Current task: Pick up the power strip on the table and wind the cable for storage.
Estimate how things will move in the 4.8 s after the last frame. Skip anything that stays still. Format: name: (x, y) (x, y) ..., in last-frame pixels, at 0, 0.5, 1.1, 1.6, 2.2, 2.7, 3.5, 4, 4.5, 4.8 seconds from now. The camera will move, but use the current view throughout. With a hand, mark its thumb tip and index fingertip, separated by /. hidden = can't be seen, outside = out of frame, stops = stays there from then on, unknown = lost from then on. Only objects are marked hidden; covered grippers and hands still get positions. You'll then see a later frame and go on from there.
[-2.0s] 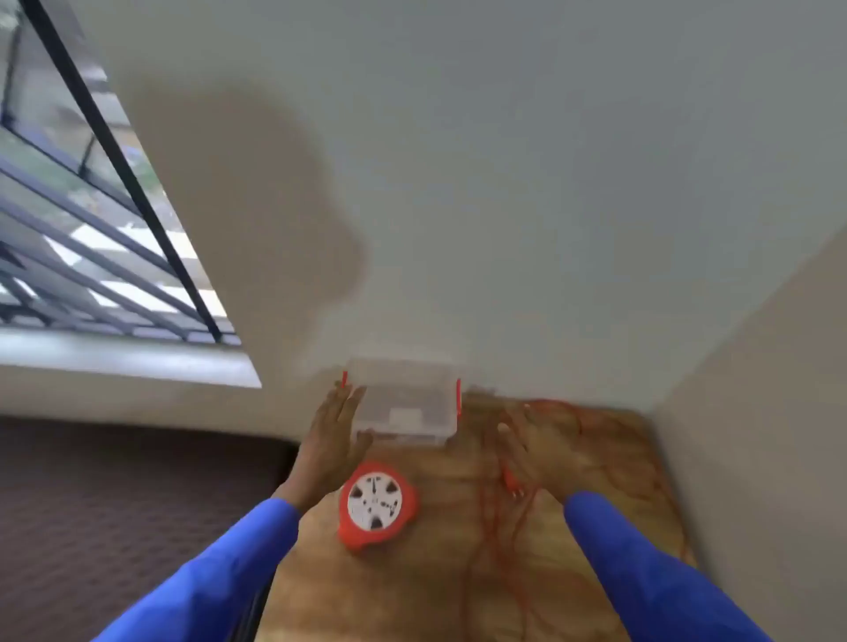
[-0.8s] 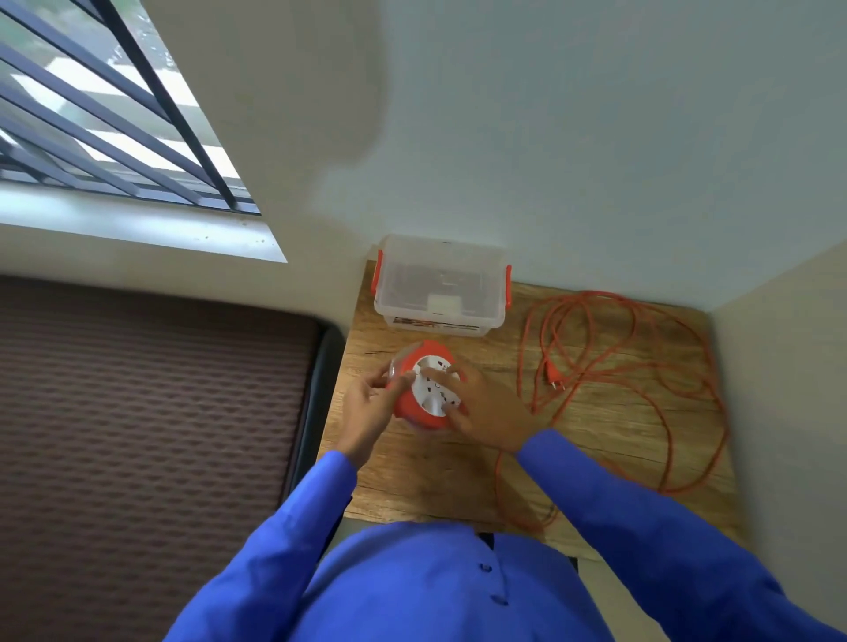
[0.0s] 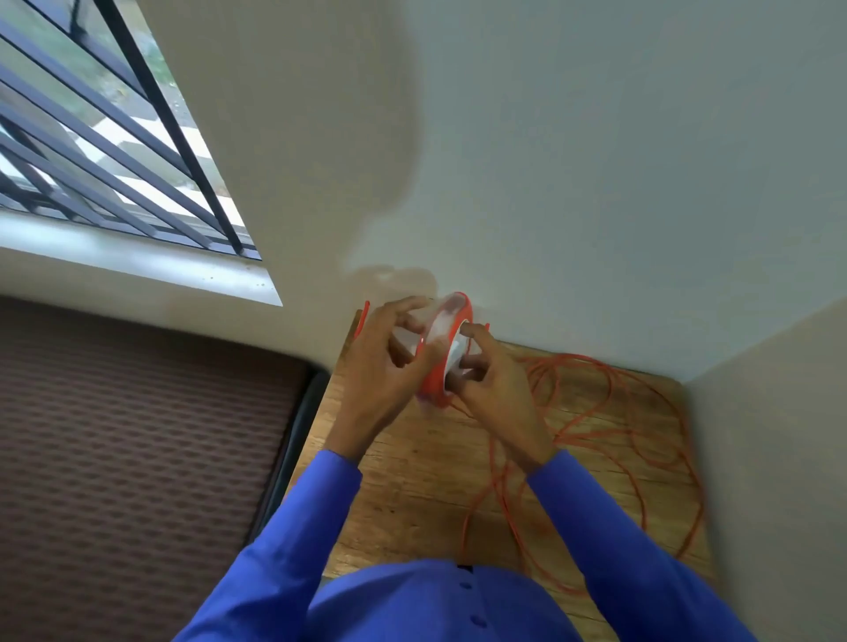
round orange and white power strip reel with cable: (445, 349) (443, 384) (412, 380) (423, 363) (419, 375) (425, 359) (425, 363) (425, 376) (428, 376) (419, 372)
left hand: (441, 339)/(425, 294) (451, 370)/(471, 329) (394, 336)/(433, 308) (408, 328)/(439, 293) (389, 313)/(450, 309) (400, 312)/(451, 309) (395, 313)/(451, 312) (394, 319)/(444, 313) (392, 321)/(449, 319) (387, 320)/(442, 320)
right hand: (448, 373)/(457, 321) (444, 347)/(454, 370) (447, 391)/(413, 356) (456, 318)/(463, 378) (454, 380)/(412, 355) (451, 324)/(457, 343) (450, 340)/(449, 334) (448, 380)/(410, 360) (425, 322)/(441, 344) (428, 369)/(422, 326)

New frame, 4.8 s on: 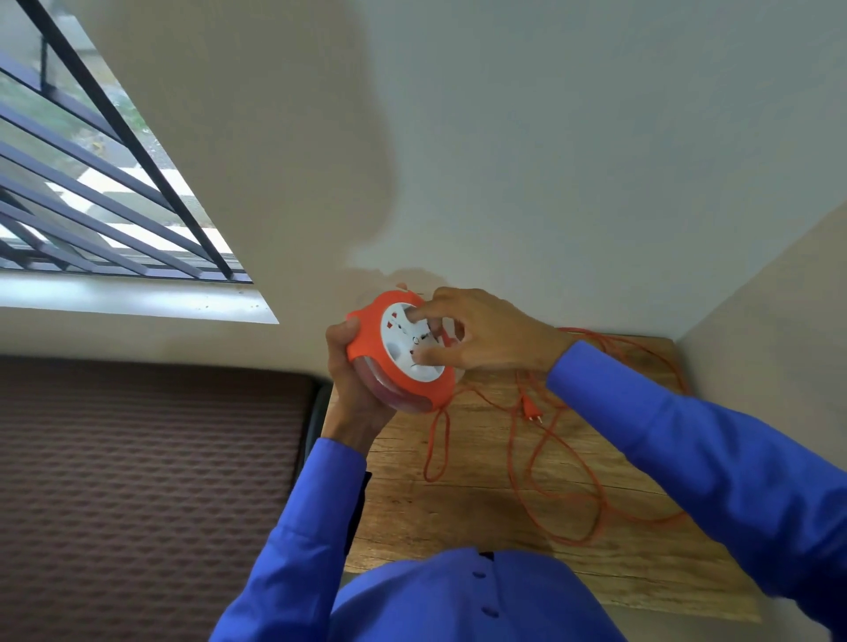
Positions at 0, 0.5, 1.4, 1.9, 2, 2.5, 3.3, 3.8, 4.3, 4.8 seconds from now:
round orange and white power strip reel with cable: (404, 349) (406, 340) (413, 353) (396, 340) (398, 339) (416, 319) (429, 312) (414, 329) (434, 316) (427, 332)
left hand: (369, 308)/(424, 304) (375, 304)/(426, 296) (384, 310)/(432, 305) (363, 295)/(421, 283) (365, 294)/(422, 283) (403, 279)/(433, 262) (435, 293)/(443, 278) (390, 283)/(433, 274) (446, 295)/(451, 261) (410, 288)/(432, 285)
right hand: (416, 350)/(406, 313) (399, 334)/(449, 361) (400, 325)/(426, 332) (440, 354)/(392, 328) (452, 363)/(403, 348) (420, 273)/(456, 336) (449, 277)/(451, 337) (438, 343)/(410, 300) (457, 299)/(455, 339) (459, 342)/(431, 294)

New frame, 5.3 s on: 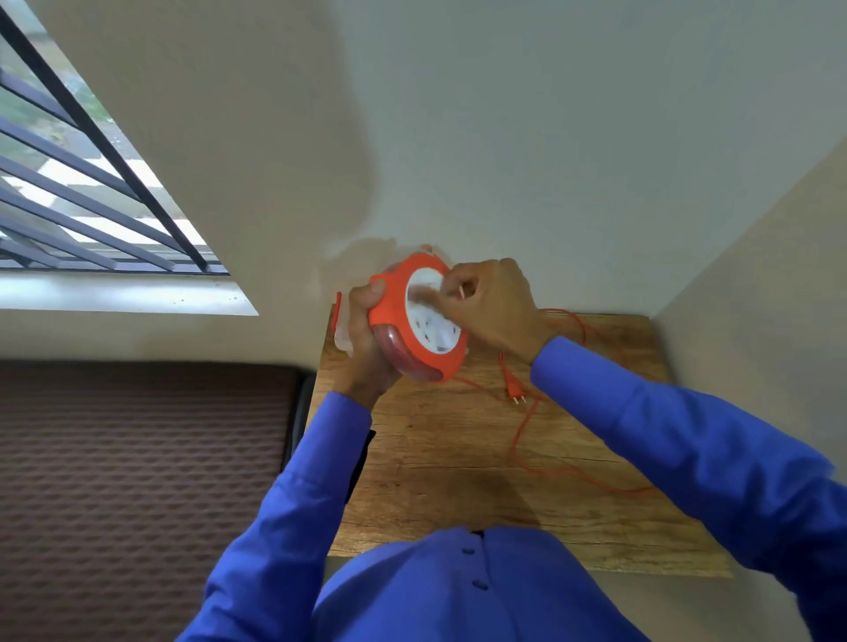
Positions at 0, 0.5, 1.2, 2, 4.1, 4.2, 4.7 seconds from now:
round orange and white power strip reel with cable: (420, 316) (405, 328) (406, 316) (413, 318) (407, 314) (412, 323) (420, 302)
left hand: (407, 276)/(429, 272) (385, 280)/(411, 278) (395, 267)/(417, 265) (392, 272)/(418, 274) (385, 261)/(413, 268) (399, 274)/(423, 272) (423, 267)/(437, 256)
right hand: (413, 285)/(446, 306) (430, 346)/(407, 310) (430, 330)/(410, 289) (443, 338)/(422, 317) (432, 330)/(406, 292) (434, 343)/(404, 298) (446, 278)/(449, 318)

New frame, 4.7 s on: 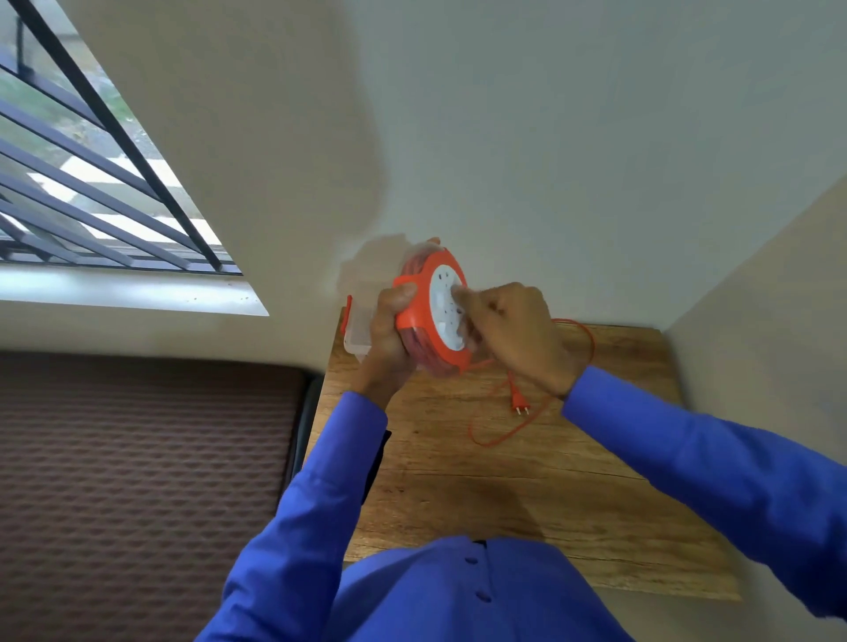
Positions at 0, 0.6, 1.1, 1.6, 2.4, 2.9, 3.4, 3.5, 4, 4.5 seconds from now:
round orange and white power strip reel with cable: (433, 310) (413, 311) (408, 308) (425, 336) (428, 325) (445, 313) (449, 325) (453, 321) (454, 327) (458, 338)
left hand: (439, 276)/(451, 264) (395, 274)/(423, 267) (392, 272)/(419, 267) (404, 280)/(453, 287) (416, 277)/(444, 274) (458, 295)/(469, 272) (429, 281)/(464, 278) (459, 289)/(468, 274) (462, 301)/(464, 295) (456, 291)/(478, 299)
right hand: (460, 287)/(461, 326) (428, 328)/(417, 279) (440, 316)/(420, 282) (454, 347)/(416, 326) (455, 342)/(425, 308) (473, 286)/(478, 297) (464, 343)/(449, 289) (455, 310)/(461, 295) (470, 301)/(478, 333) (458, 335)/(460, 308)

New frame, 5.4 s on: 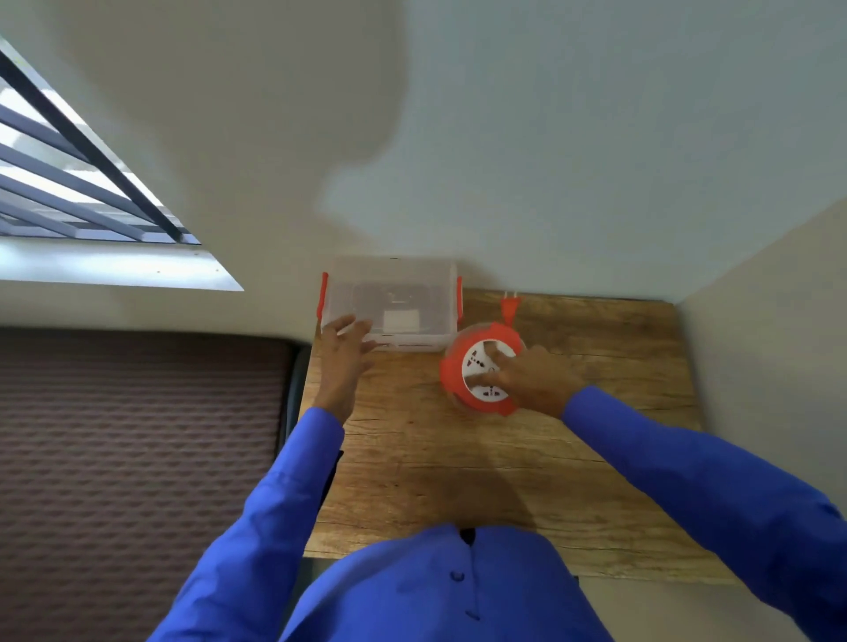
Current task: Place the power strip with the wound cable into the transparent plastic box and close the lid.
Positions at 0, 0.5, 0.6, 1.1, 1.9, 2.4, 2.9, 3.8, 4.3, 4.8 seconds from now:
round orange and white power strip reel with cable: (484, 368) (492, 386) (492, 386) (492, 386) (495, 383) (480, 390) (380, 284) (395, 300) stops
transparent plastic lid: (392, 299) (392, 299) (392, 299) (396, 302) (335, 299) (258, 314) (291, 314) (381, 300) (400, 296) (413, 308)
transparent plastic box with red latches: (392, 308) (392, 308) (392, 308) (392, 308) (392, 308) (392, 308) (392, 308) (392, 308) (392, 308) (407, 317)
left hand: (367, 320)/(355, 316) (328, 305)/(315, 310) (329, 295)/(321, 303) (314, 286)/(319, 302) (282, 310)/(296, 327) (305, 322)/(324, 331) (344, 341)/(340, 330) (307, 304)/(323, 315) (325, 273)/(332, 286) (349, 270)/(349, 288)
right hand: (502, 395)/(465, 375) (487, 343)/(481, 338) (463, 305)/(468, 305) (457, 301)/(445, 307) (487, 406)/(527, 366) (478, 403)/(499, 376) (384, 305)/(402, 290) (433, 312)/(439, 284) (464, 281)/(460, 284) (465, 323)/(472, 317)

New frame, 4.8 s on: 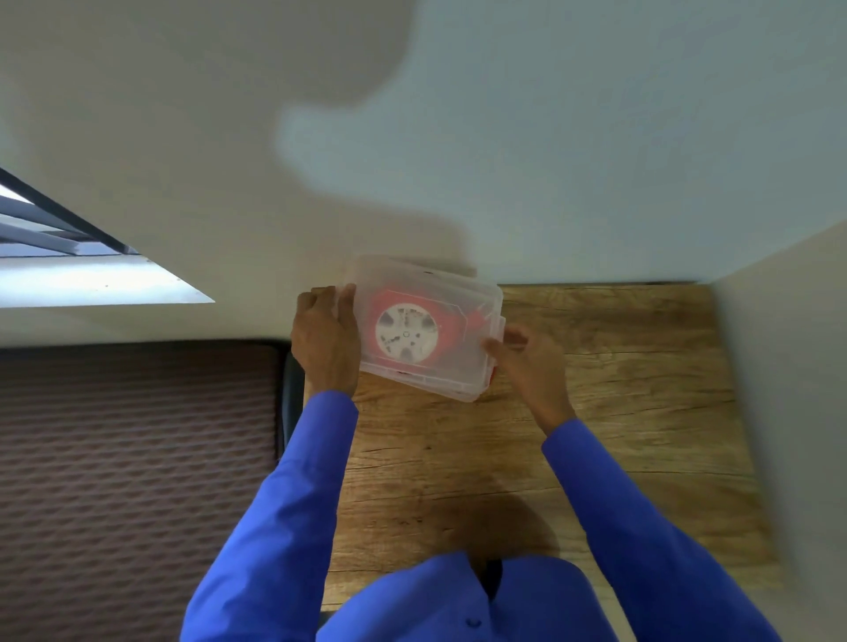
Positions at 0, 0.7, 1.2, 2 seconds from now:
transparent plastic lid: (423, 324) (412, 319) stops
transparent plastic box with red latches: (418, 336) (412, 325) stops
left hand: (342, 285)/(343, 302) (345, 312)/(329, 311) (355, 308)/(351, 316) (343, 323)/(316, 295)
right hand: (487, 340)/(495, 330) (487, 313)/(478, 311) (479, 304)/(478, 308) (496, 301)/(516, 270)

